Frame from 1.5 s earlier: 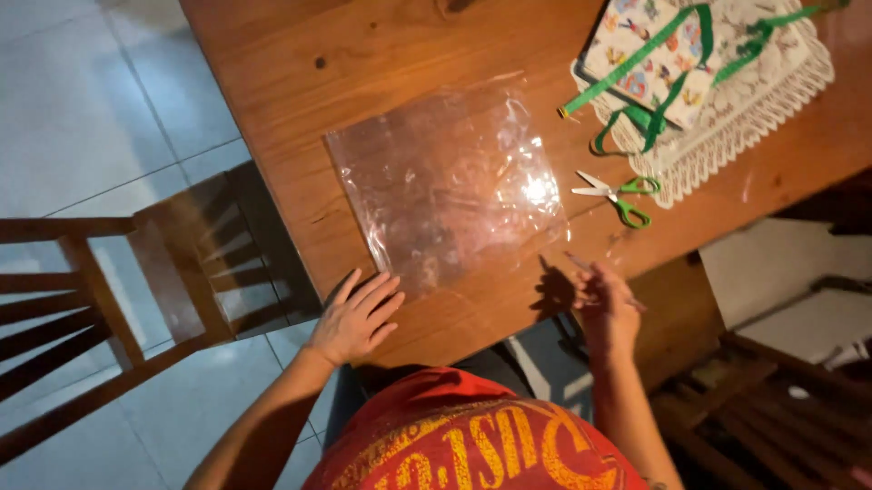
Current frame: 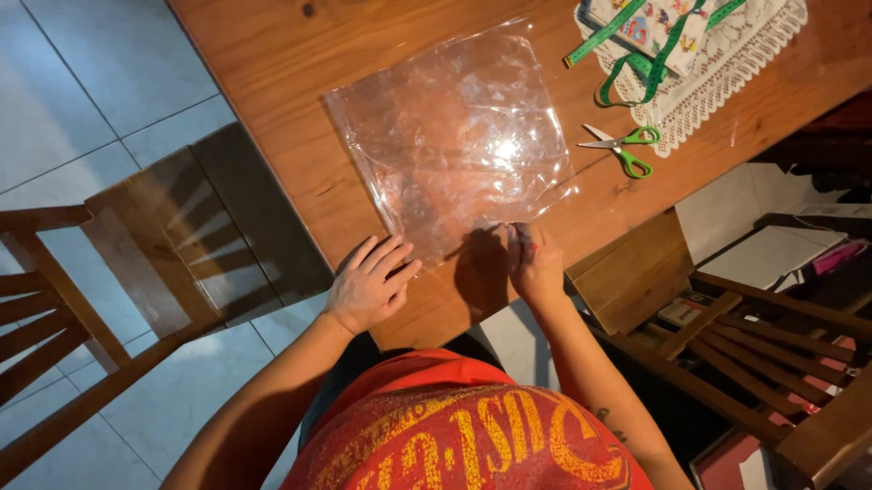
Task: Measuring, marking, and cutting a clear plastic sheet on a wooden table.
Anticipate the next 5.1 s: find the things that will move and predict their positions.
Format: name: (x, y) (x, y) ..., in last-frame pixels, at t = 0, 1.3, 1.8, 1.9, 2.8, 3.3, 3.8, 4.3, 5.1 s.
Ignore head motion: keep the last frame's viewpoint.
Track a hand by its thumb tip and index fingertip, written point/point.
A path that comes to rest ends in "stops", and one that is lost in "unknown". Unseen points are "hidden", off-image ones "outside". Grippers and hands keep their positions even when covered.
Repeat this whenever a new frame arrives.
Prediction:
pen with red end: (519, 240) (438, 287) (432, 293) (429, 295) (547, 222) (537, 233) (574, 260) (565, 229) (568, 205)
left hand: (405, 280)/(422, 262) (394, 295)/(415, 258) (388, 298)/(414, 259) (390, 303)/(415, 259) (395, 281)/(415, 258) (399, 285)/(420, 262) (471, 239)/(475, 209) (517, 205)/(540, 191) (518, 204)/(544, 190)
right hand: (511, 235)/(514, 232) (427, 281)/(432, 277) (419, 287)/(422, 286) (415, 289)/(419, 287) (537, 216)/(539, 211) (529, 229)/(537, 217) (556, 246)/(561, 247) (554, 221)/(555, 217) (558, 196)/(558, 195)

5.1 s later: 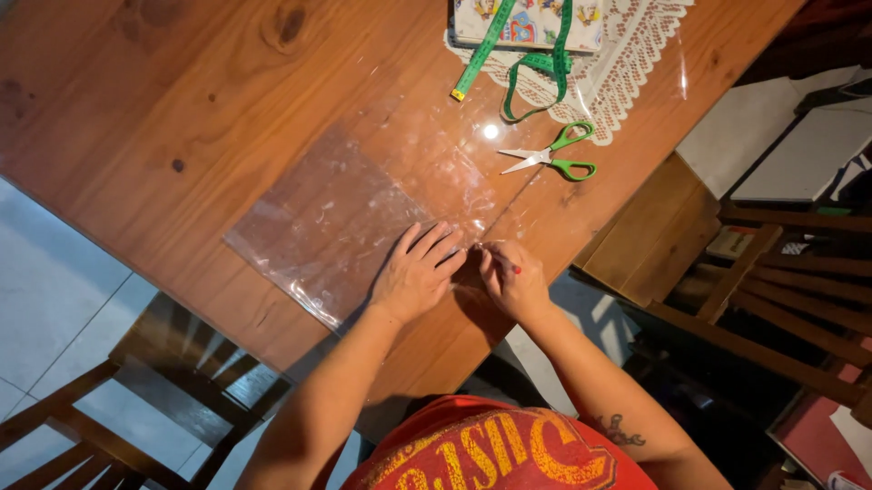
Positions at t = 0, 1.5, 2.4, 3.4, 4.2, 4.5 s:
pen with red end: (499, 259) (505, 266) (490, 104) (455, 59) (422, 69) (416, 71)
left hand: (450, 270)/(470, 250) (456, 258)/(472, 238) (417, 129)/(401, 96) (425, 137)/(426, 126) (412, 125)/(391, 104) (412, 128)/(395, 115)
right hand: (485, 254)/(486, 250) (490, 259)/(489, 255) (474, 107)/(466, 106) (450, 59)/(446, 59) (407, 72)/(408, 71) (397, 78)/(404, 76)

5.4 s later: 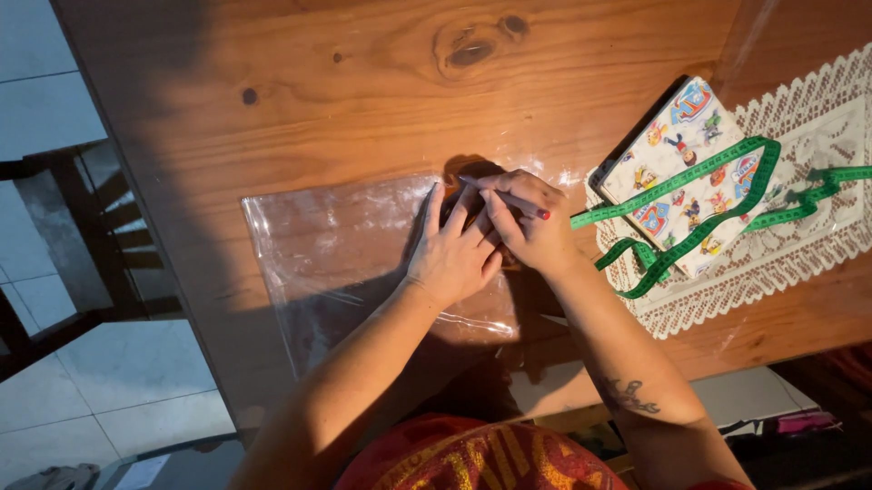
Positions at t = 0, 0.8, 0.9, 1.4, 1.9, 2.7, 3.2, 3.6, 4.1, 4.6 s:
pen with red end: (504, 197) (612, 226) (642, 231) (600, 325) (553, 359) (535, 334) (561, 362) (594, 344) (578, 320) (575, 306)
left hand: (503, 245)/(511, 214) (510, 245)/(517, 208) (510, 245)/(518, 207) (520, 294)/(537, 268) (510, 361)/(532, 339) (481, 370)/(506, 338) (506, 271)/(516, 237) (513, 247)/(520, 224) (518, 306)/(529, 280) (524, 305)/(530, 269)
right hand: (484, 189)/(487, 188) (591, 220)/(591, 214) (627, 218)/(616, 225) (591, 331)/(583, 332) (540, 360)/(540, 368) (514, 345)/(514, 350) (557, 354)/(531, 359) (589, 323)/(568, 324) (566, 306)/(559, 300) (559, 291)/(557, 284)

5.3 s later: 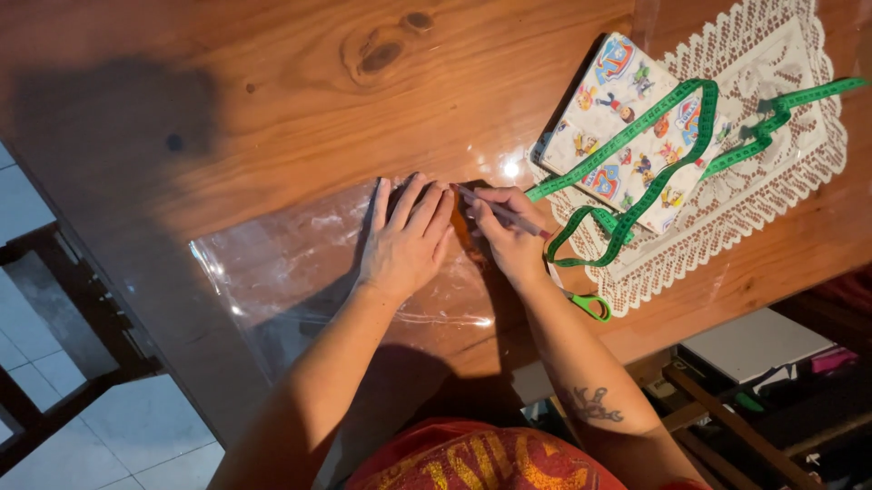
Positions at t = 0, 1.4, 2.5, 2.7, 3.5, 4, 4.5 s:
clear plastic template sheet: (341, 279) (341, 279) (341, 279) (341, 279) (365, 285) (366, 291) (374, 297)
pen with red end: (503, 212) (506, 242) (597, 261) (599, 223) (593, 278) stops
left hand: (452, 224)/(454, 192) (459, 242)/(458, 193) (469, 260)/(450, 195) (307, 273)/(287, 251) (296, 344)/(272, 339) (265, 353)/(251, 342) (267, 394)/(273, 371)
right hand: (471, 203)/(474, 192) (490, 223)/(492, 218) (582, 246)/(576, 265) (587, 230)/(611, 238) (286, 423)/(311, 373) (270, 416)/(295, 370) (306, 371)/(312, 358)

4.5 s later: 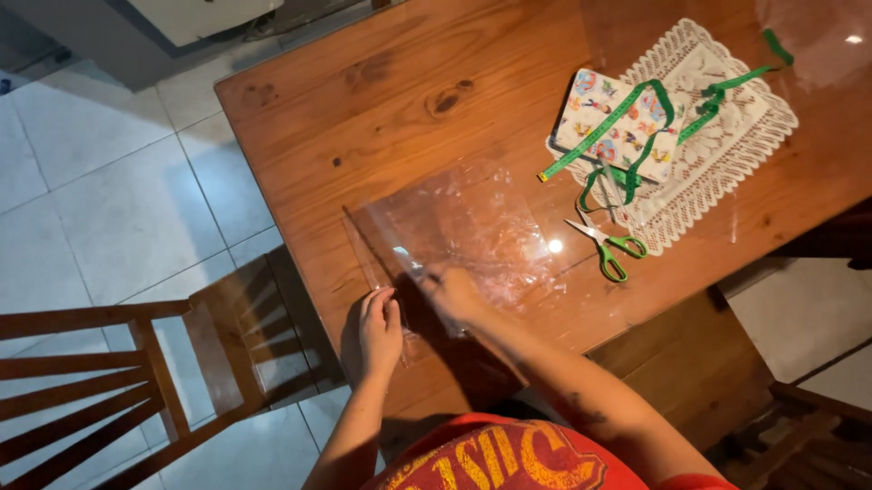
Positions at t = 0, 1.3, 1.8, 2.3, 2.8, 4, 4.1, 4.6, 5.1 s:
clear plastic template sheet: (456, 252) (659, 138) (638, 141) (638, 141) (638, 141) hidden hidden hidden hidden
larger clear plastic sheet: (456, 259) (456, 259) (456, 259) (454, 249) (454, 252) (442, 256) (443, 257) (456, 241) (440, 271)
green-handled scissors: (604, 242) (604, 242) (611, 245) (620, 247) (616, 273) (630, 304) (634, 303) (569, 295) (546, 278)
left hand: (391, 299)/(393, 288) (506, 350)/(491, 314) (412, 355)/(389, 353) (421, 354)/(419, 348) (385, 296)/(388, 298) (387, 259)/(386, 257) (391, 271)/(397, 269) (435, 229)/(447, 221) (446, 334)/(449, 320)
right hand: (417, 279)/(419, 280) (648, 207)/(651, 204) (625, 271)/(637, 245) (635, 271)/(652, 251) (604, 286)/(607, 298) (597, 301)/(602, 303) (601, 305)/(606, 305) (541, 303)/(544, 298) (522, 288)/(533, 277)

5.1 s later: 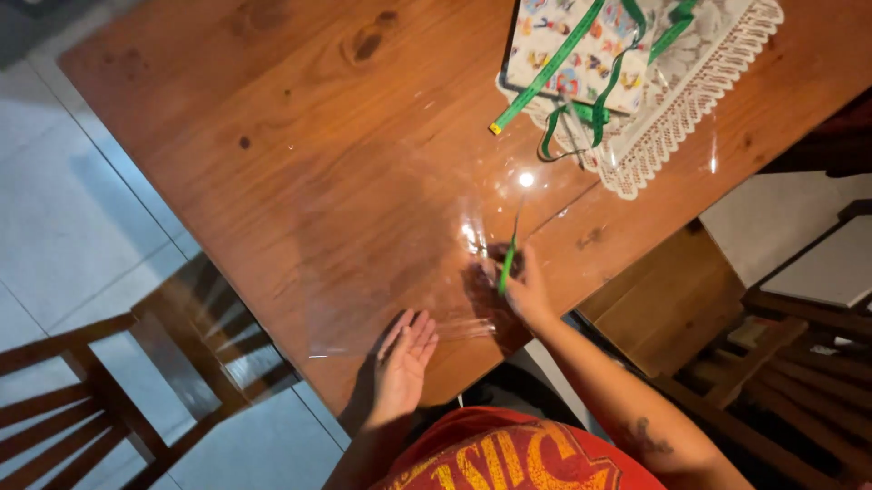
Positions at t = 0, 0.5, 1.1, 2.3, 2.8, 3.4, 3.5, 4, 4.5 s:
green-handled scissors: (512, 248) (546, 325) (576, 354) (505, 381) stops
left hand: (407, 332)/(411, 311) (426, 343)/(423, 317) (475, 341)/(476, 320) (480, 343)/(481, 330) (479, 342)/(482, 330) (480, 343)/(482, 331) (480, 343)/(483, 332) (481, 344)/(483, 333) (486, 339)/(488, 338)
right hand: (486, 265)/(497, 249) (511, 335)/(532, 322) (545, 356)/(545, 361) (493, 394)/(497, 418) (492, 390)/(498, 412) (493, 388)/(500, 412) (493, 389)/(501, 412) (492, 392)/(503, 420) (492, 391)/(504, 421)

